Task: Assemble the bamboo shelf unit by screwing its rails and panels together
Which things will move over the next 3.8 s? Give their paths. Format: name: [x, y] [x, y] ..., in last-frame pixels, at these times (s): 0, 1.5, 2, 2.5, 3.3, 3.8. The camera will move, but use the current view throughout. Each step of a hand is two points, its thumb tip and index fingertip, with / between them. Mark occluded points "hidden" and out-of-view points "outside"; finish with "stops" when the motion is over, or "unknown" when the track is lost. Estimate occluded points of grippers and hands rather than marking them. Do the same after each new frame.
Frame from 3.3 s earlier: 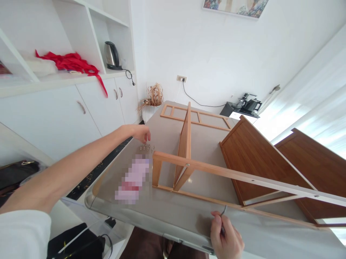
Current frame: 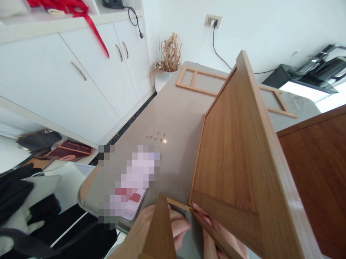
right hand: [204, 221]/[199, 208] [202, 221]/[195, 208] [197, 232]/[196, 216] [197, 226]/[194, 210] [205, 221]/[198, 214] [205, 221]/[200, 216]

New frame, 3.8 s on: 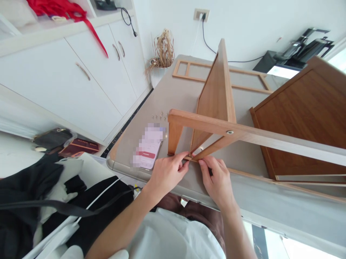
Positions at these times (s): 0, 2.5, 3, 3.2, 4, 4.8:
left hand: [185, 163]/[188, 155] [184, 165]/[187, 154] [184, 163]/[184, 164] [184, 164]/[185, 164] stops

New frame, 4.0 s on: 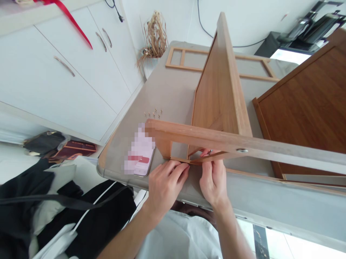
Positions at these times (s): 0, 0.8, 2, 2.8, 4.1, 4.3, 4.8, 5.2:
left hand: [184, 168]/[187, 167] [187, 167]/[185, 168] [187, 167]/[185, 168] [184, 166]/[184, 168] [188, 170]/[189, 154] [192, 166]/[193, 150] [191, 160]/[192, 147] [190, 158]/[194, 145]
right hand: [207, 158]/[201, 157] [208, 157]/[199, 150] [209, 157]/[200, 154] [208, 156]/[199, 152] [207, 157]/[200, 152] [207, 156]/[200, 153] [208, 159]/[202, 157] [207, 159]/[201, 159]

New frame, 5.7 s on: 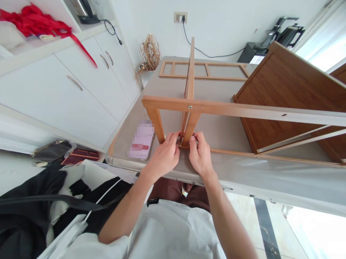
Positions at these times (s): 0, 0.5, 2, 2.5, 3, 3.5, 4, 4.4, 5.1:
small metal hex key: [196, 140] [196, 141] [183, 153] [182, 152] [182, 151] [181, 149] [181, 149] [181, 151] [183, 153]
right hand: [193, 138]/[189, 139] [193, 139]/[188, 138] [190, 157]/[184, 156] [189, 158]/[183, 155] [188, 157]/[181, 154] [187, 158]/[180, 156] [187, 158]/[181, 161] [187, 155]/[181, 156] [189, 156]/[185, 154]

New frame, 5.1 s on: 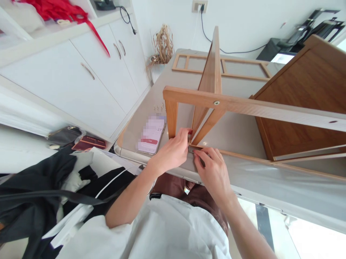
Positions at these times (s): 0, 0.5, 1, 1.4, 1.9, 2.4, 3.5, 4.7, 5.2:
right hand: [199, 155]/[194, 153] [199, 155]/[193, 153] [200, 157]/[194, 154] [201, 156]/[193, 152] [202, 157]/[193, 153] [202, 161]/[193, 156] [199, 156]/[193, 152] [204, 160]/[194, 157] [207, 161]/[194, 160]

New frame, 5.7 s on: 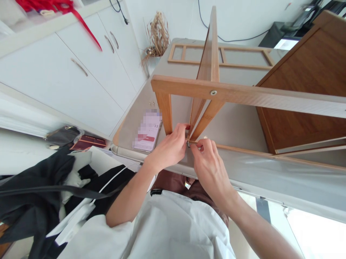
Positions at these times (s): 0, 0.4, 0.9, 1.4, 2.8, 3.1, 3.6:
right hand: [204, 157]/[193, 155] [203, 156]/[193, 154] [200, 153]/[191, 150] [199, 152]/[191, 150] [202, 157]/[190, 153] [202, 155]/[191, 151] [198, 152]/[191, 148]

